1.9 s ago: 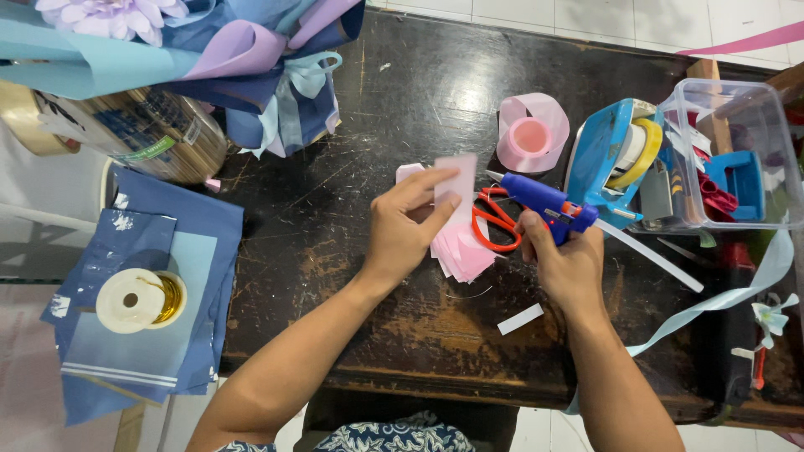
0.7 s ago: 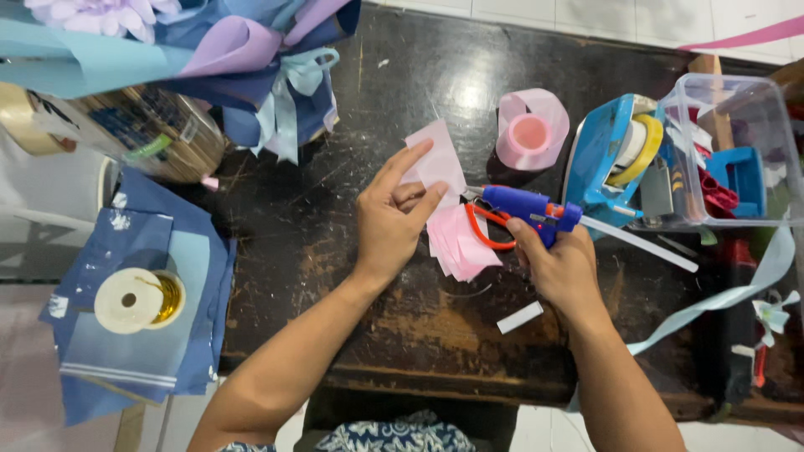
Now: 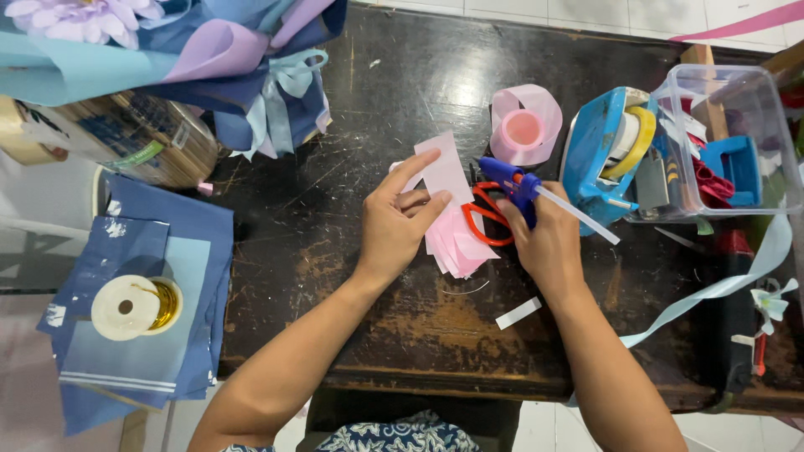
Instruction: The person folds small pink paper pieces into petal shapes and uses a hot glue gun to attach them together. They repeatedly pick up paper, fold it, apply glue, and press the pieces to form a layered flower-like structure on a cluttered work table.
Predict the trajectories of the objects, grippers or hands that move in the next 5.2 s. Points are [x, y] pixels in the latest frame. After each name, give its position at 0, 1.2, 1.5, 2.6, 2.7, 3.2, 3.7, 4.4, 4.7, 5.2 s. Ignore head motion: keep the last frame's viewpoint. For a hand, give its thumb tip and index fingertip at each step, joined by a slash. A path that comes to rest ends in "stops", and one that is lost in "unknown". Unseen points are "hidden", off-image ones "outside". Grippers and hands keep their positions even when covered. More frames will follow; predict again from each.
small pink petal piece: [443, 169] [435, 167] [449, 171] [488, 218] [496, 234] [499, 253] [482, 254] [478, 257] stops
left hand: [443, 195]/[433, 156] [443, 191]/[435, 154] [451, 197]/[447, 159] [488, 246]/[487, 198] [494, 256]/[496, 230] [491, 249]/[496, 220] [489, 229]/[492, 214] [488, 239]/[493, 220] [486, 233]/[469, 200] [490, 237]/[470, 194]
right hand: [500, 206]/[518, 195] [558, 219]/[564, 214] [579, 150]/[574, 131] [520, 240]/[548, 203] [522, 230]/[541, 198] [512, 236]/[520, 228] [501, 239]/[495, 238] [493, 242]/[492, 240] [490, 245]/[493, 244] [488, 243]/[485, 245]

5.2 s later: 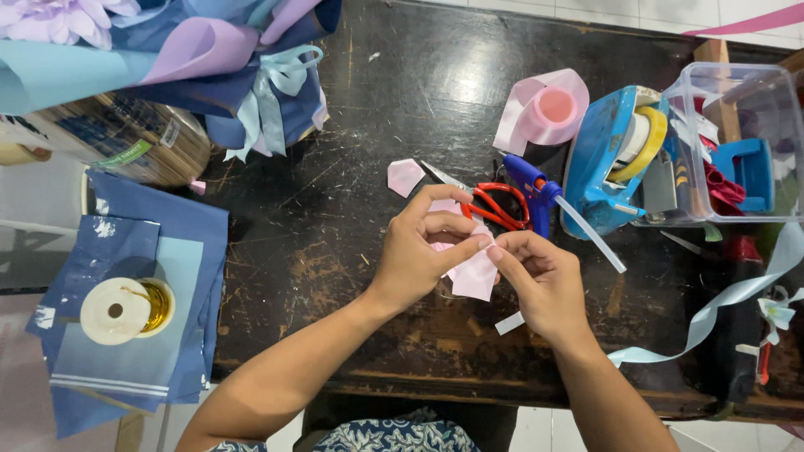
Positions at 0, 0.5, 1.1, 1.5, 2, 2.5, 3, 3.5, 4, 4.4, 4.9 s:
small pink petal piece: [475, 267] [475, 271] [474, 274] [483, 248] [476, 236] [492, 231] [506, 228] [513, 241] [512, 237] [474, 196] [451, 188]
left hand: [490, 245]/[471, 199] [489, 247]/[475, 203] [491, 249]/[482, 208] [488, 235]/[485, 223] [477, 231]/[476, 217] [488, 237]/[489, 216] [492, 263]/[487, 218] [495, 267]/[493, 221] [495, 267]/[491, 225] [461, 216]/[455, 187] [435, 195]/[426, 168]
right hand: [488, 249]/[485, 251] [484, 255]/[485, 256] [483, 259]/[487, 271] [506, 242]/[496, 239] [492, 256]/[489, 251] [500, 253]/[506, 250] [505, 248]/[523, 252] [499, 251]/[502, 253] [499, 250]/[500, 248] [486, 257]/[500, 240] [517, 222]/[539, 211]

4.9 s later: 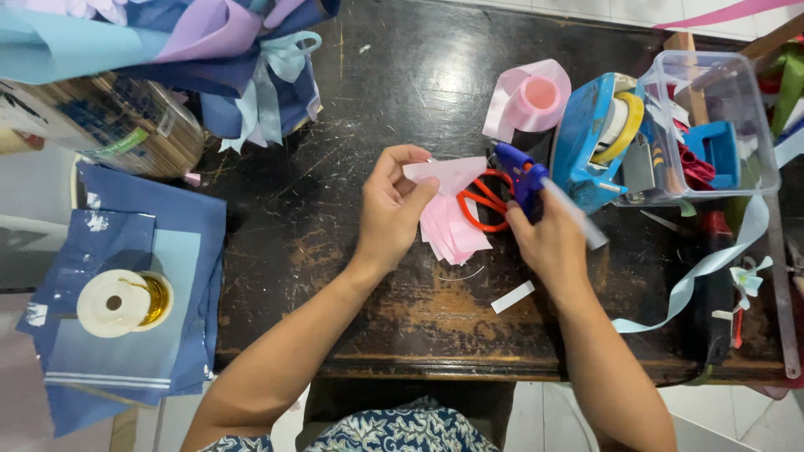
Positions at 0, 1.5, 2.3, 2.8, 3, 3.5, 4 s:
blue hot glue gun: [523, 173] [537, 201] stops
small pink petal piece: [447, 173] [461, 187] [461, 189] [453, 175] stops
left hand: [433, 180]/[423, 154] [454, 189]/[454, 173] [454, 191]/[455, 174] [452, 194]/[444, 158] stops
right hand: [509, 206]/[529, 196] [514, 217]/[529, 257] [512, 215]/[528, 256] [517, 219]/[524, 252] [518, 217]/[529, 255] [517, 217]/[534, 262] [515, 216]/[530, 236]

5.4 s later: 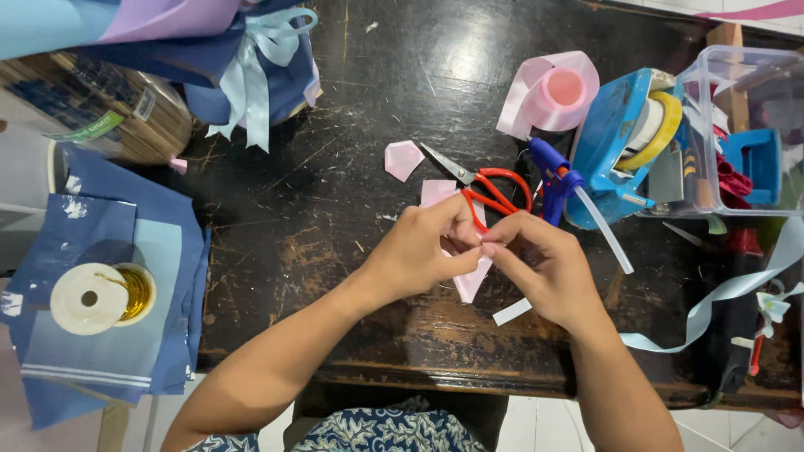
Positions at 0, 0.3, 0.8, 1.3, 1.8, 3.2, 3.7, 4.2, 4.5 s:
small pink petal piece: [470, 272] [468, 264] [473, 257] [476, 252] [480, 254] [475, 260] [478, 231] [484, 214] [485, 223]
left hand: [484, 255]/[460, 238] [485, 249]/[459, 232] [477, 236]/[475, 210] [475, 228]/[471, 198] [484, 231]/[476, 201] [485, 240]/[491, 227] [476, 211]/[475, 200] [486, 235]/[473, 180] [485, 244]/[482, 184]
right hand: [484, 250]/[483, 241] [490, 244]/[488, 239] [493, 233]/[493, 228] [498, 237]/[483, 230] [493, 241]/[493, 232] [491, 245]/[493, 251] [489, 260]/[472, 263] [493, 244]/[491, 242] [495, 241]/[501, 241]

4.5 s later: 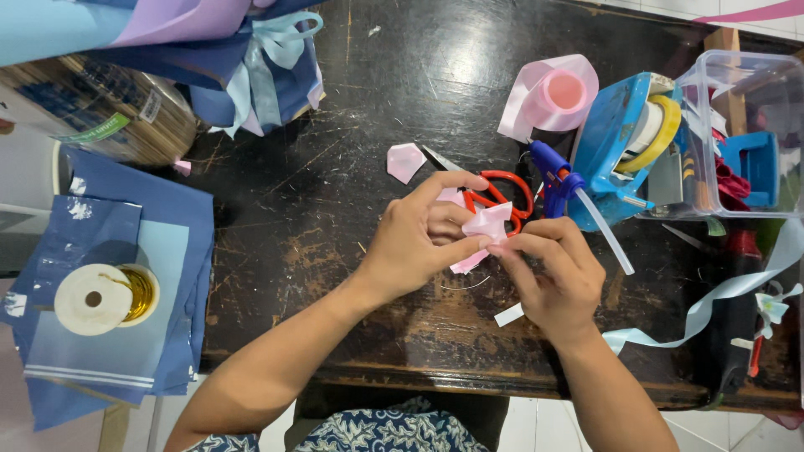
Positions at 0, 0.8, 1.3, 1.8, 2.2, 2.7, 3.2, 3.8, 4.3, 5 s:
small pink petal piece: [487, 223] [520, 229] [524, 227] [524, 241] [526, 233] [518, 237] [510, 244] [405, 170] [392, 167] [392, 167]
small pink petal piece: hidden hidden hidden hidden hidden hidden hidden [457, 228] [457, 228] [428, 163]
left hand: [487, 244]/[484, 184] [493, 255]/[490, 203] [491, 248]/[488, 206] [508, 245]/[505, 234] [488, 224]/[493, 181] [494, 248]/[496, 197] [485, 245]/[496, 211] [394, 170]/[391, 147] [450, 190]/[443, 197] [426, 168]/[400, 169]
right hand: [497, 241]/[503, 241] [495, 249]/[505, 239] [501, 239]/[503, 242] [496, 244]/[493, 244] [521, 234]/[520, 230] [513, 232]/[531, 212] [500, 233]/[498, 233] [483, 248]/[485, 245] [490, 241]/[489, 241] [532, 203]/[567, 191]

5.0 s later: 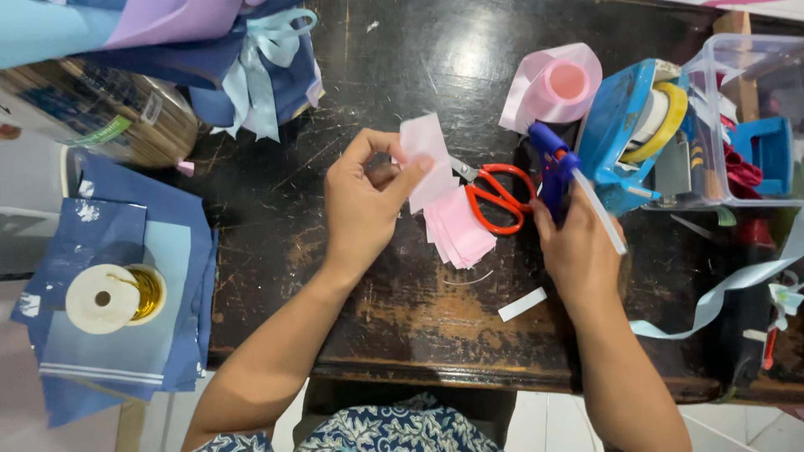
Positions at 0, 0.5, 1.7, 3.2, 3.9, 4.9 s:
blue hot glue gun: [555, 161] [621, 182] [569, 204] [558, 211] [547, 212] [543, 172]
small pink petal piece: [427, 158] [448, 185] [461, 196] [441, 154] [438, 149] [457, 167]
left hand: [426, 164]/[399, 165] [447, 184]/[452, 166] [465, 196]/[468, 178] [439, 178]/[434, 138] [438, 178]/[431, 139] [452, 191]/[449, 153]
right hand: [536, 197]/[571, 183] [556, 213]/[579, 162] [540, 210]/[543, 240] [531, 218]/[537, 237] [517, 220]/[532, 244] [531, 193]/[552, 184]

